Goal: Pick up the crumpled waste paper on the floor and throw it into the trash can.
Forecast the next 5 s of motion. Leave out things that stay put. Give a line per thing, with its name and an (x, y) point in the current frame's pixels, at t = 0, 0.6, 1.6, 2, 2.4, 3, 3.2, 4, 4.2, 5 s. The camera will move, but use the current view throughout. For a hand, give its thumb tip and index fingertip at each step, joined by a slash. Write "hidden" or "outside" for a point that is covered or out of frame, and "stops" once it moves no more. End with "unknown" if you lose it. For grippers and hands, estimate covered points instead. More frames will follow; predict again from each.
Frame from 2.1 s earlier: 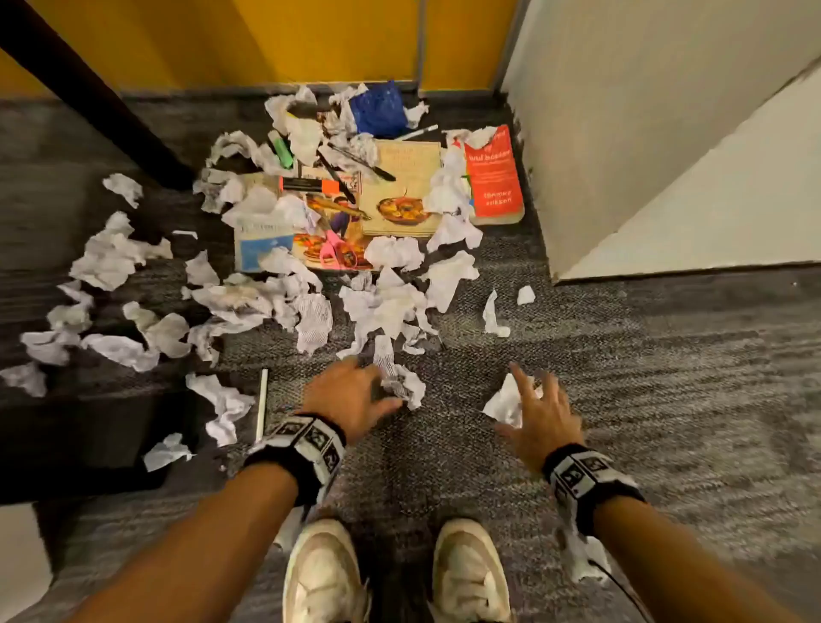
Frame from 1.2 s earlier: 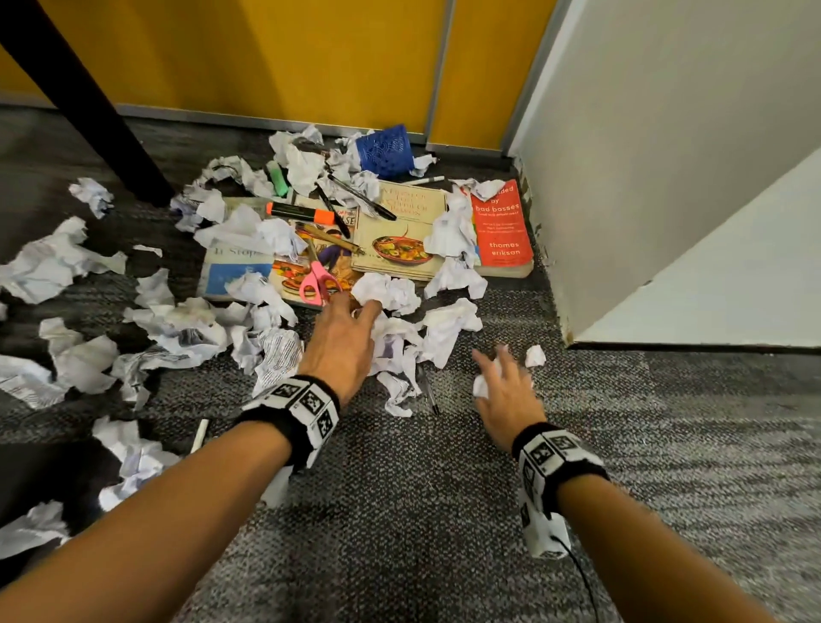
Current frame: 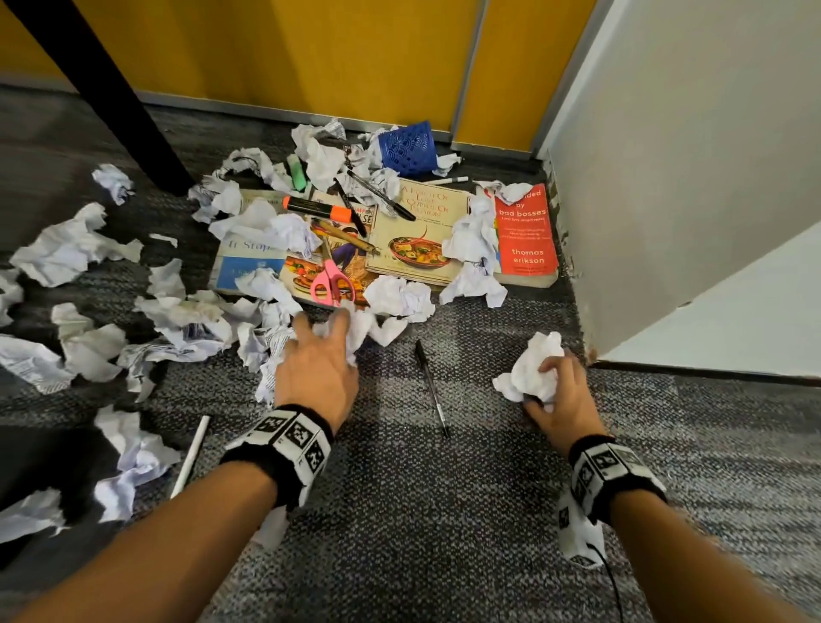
crumpled white paper wad: (359, 328) (248, 429) hidden hidden hidden hidden hidden hidden hidden hidden
crumpled white paper sheet: (532, 369) (393, 324) hidden hidden hidden hidden hidden hidden hidden hidden
twisted white paper: (131, 460) (131, 460) (131, 460) (131, 460) (131, 460) (131, 460) (131, 460) (125, 405) (109, 378) hidden
crumpled printed paper wad: (187, 324) (187, 324) (187, 324) (187, 324) (187, 324) (187, 324) (187, 324) (187, 324) (187, 324) (213, 345)
crumpled white paper wad: (267, 290) (267, 290) (267, 290) (267, 290) (267, 290) (267, 290) (267, 290) (267, 290) (267, 290) (251, 306)
left hand: (349, 368)/(339, 319) (295, 412)/(304, 367) unknown
right hand: (527, 403)/(544, 376) (402, 377)/(408, 343) unknown

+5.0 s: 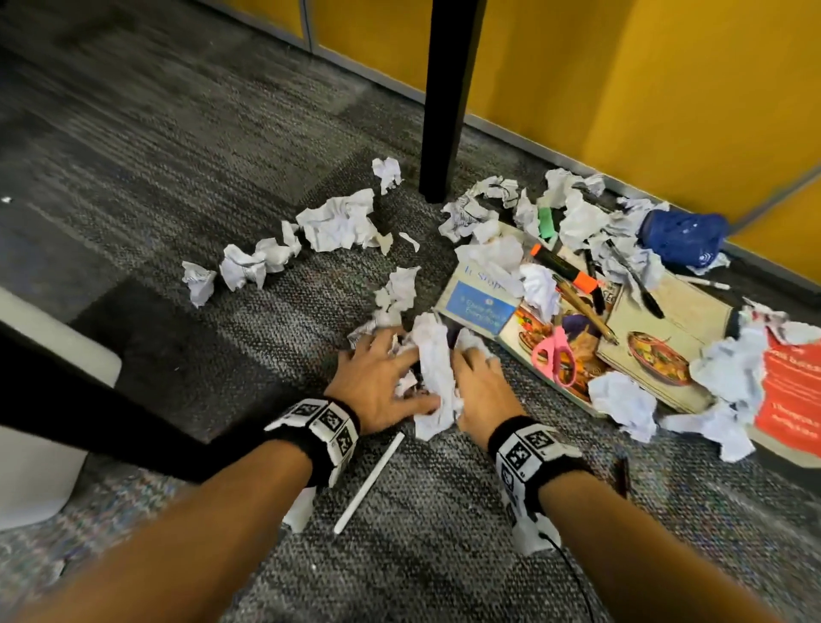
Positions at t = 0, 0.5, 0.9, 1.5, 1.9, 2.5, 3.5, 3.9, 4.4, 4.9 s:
crumpled printed paper wad: (431, 370) (428, 365) (368, 330) (373, 311) (374, 328) hidden outside hidden hidden hidden
crumpled white paper wad: (471, 344) (515, 371) (533, 334) (423, 365) (465, 323) hidden outside hidden hidden hidden
left hand: (438, 403)/(425, 352) (412, 368)/(407, 348) (343, 318)/(314, 284) (347, 322)/(345, 313) (361, 345)/(359, 333) unknown
right hand: (449, 405)/(444, 360) (512, 388)/(526, 352) (522, 348)/(536, 317) (371, 417)/(381, 366) (455, 368)/(468, 353) unknown

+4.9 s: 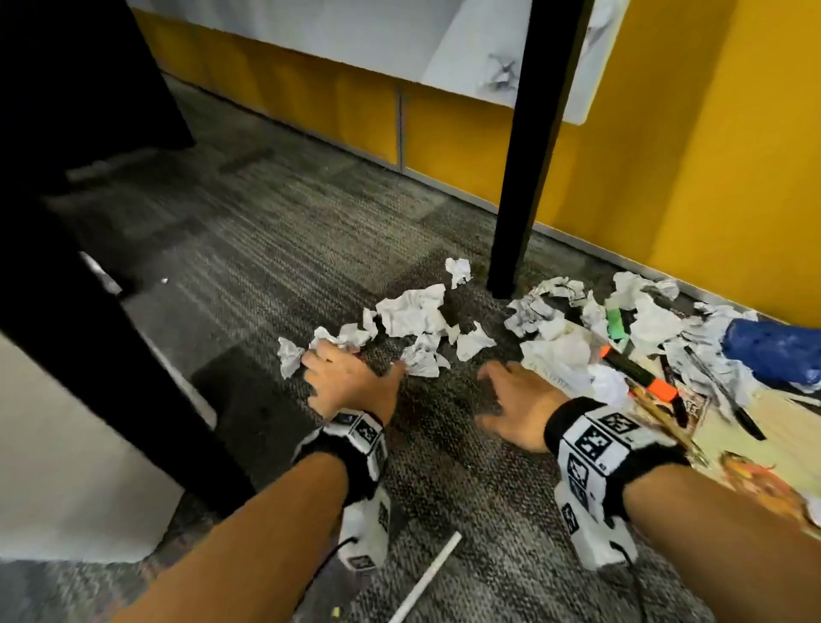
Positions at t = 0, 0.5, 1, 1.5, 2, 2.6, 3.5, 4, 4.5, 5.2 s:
large crumpled white paper: (413, 312) (413, 312) (416, 311) (442, 319) (442, 354) (475, 320) (553, 338) (599, 439) (477, 481) outside
crumpled white paper piece: (341, 338) (355, 329) hidden hidden hidden hidden hidden hidden hidden hidden
crumpled white paper ball: (607, 385) (607, 385) (607, 385) (607, 385) (607, 385) (607, 385) (688, 458) (728, 572) outside outside
left hand: (407, 361)/(325, 350) (368, 321)/(299, 310) (392, 330)/(384, 307) (480, 340)/(445, 328) (448, 382)/(445, 357) (486, 335)/(477, 306) (550, 366)/(550, 342) (607, 483)/(600, 452) outside/(521, 551) outside
right hand: (476, 418)/(479, 377) (443, 377)/(468, 314) (450, 375)/(448, 371) (484, 388)/(485, 369) (461, 332)/(466, 315) (526, 346)/(525, 319) (684, 456)/(682, 437) (756, 587)/(754, 544) (555, 613)/(557, 577) outside

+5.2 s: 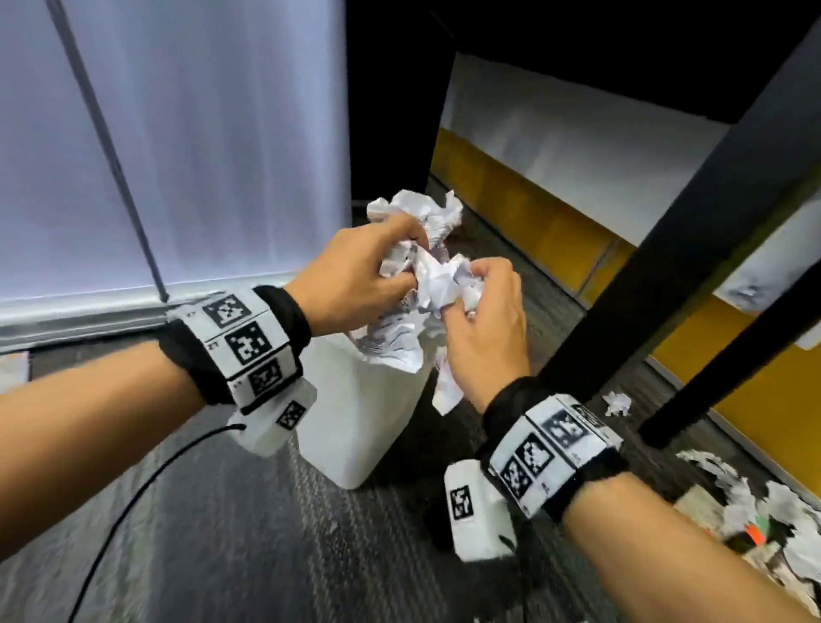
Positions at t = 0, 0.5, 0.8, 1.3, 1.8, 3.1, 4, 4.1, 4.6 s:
large crumpled white paper: (408, 257) (371, 321) (360, 367) hidden hidden hidden hidden hidden hidden
crumpled white paper ball: (449, 285) (399, 232) (389, 289) hidden hidden hidden hidden hidden hidden
left hand: (409, 277)/(429, 253) (376, 345)/(363, 338) (393, 373)/(368, 361) (452, 324)/(428, 325) (741, 575)/(720, 558) (748, 622)/(774, 604) outside outside outside
right hand: (448, 293)/(459, 273) (399, 252)/(407, 228) (374, 274)/(385, 273) (457, 338)/(446, 317) outside outside outside outside outside

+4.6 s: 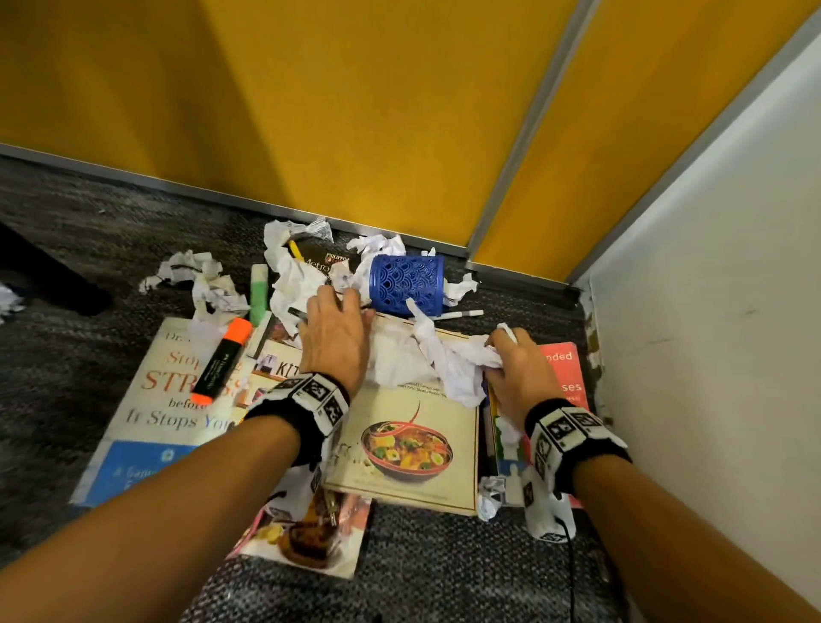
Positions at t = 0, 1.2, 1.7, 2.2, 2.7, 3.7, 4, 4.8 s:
long crumpled white paper: (455, 360) (445, 345) (445, 345) (433, 335) (501, 405) hidden hidden hidden
crumpled white paper wad: (295, 290) (295, 290) (295, 290) (300, 265) (340, 308) outside hidden hidden
left hand: (372, 309)/(353, 303) (383, 385)/(398, 348) (330, 378)/(346, 334) (321, 322)/(356, 264) (337, 312)/(329, 274) unknown
right hand: (488, 365)/(488, 349) (487, 482)/(482, 441) (486, 318)/(493, 275) (453, 366)/(438, 328) (499, 441)/(503, 400) unknown

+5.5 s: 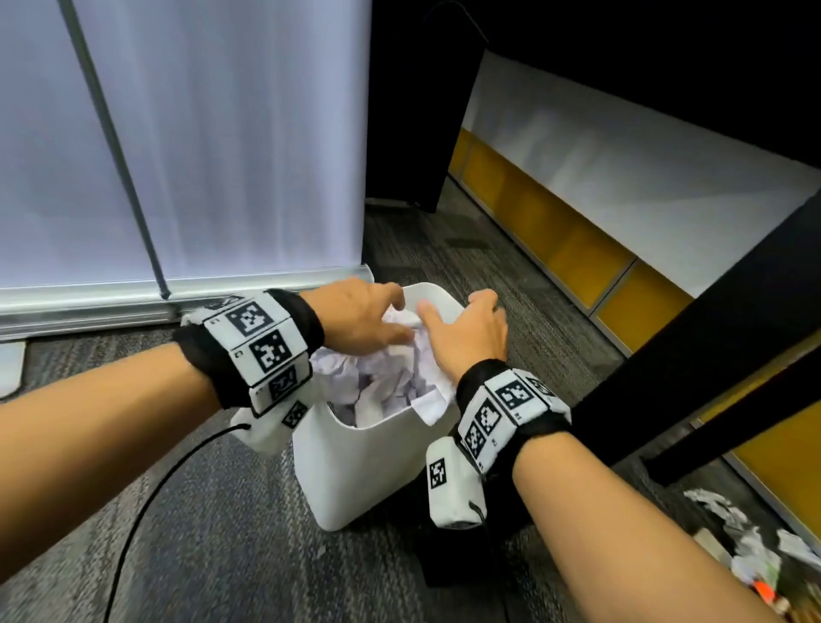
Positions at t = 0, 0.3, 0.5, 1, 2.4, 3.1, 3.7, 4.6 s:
left hand: (417, 334)/(402, 307) (448, 331)/(428, 333) (509, 460)/(477, 465) (659, 618)/(649, 609) (629, 460)/(622, 458) (806, 558)/(817, 536) (814, 573)/(811, 560) outside
right hand: (424, 303)/(472, 296) (481, 300)/(470, 312) (520, 452)/(492, 416) outside/(705, 620) (724, 543)/(721, 483) outside outside outside

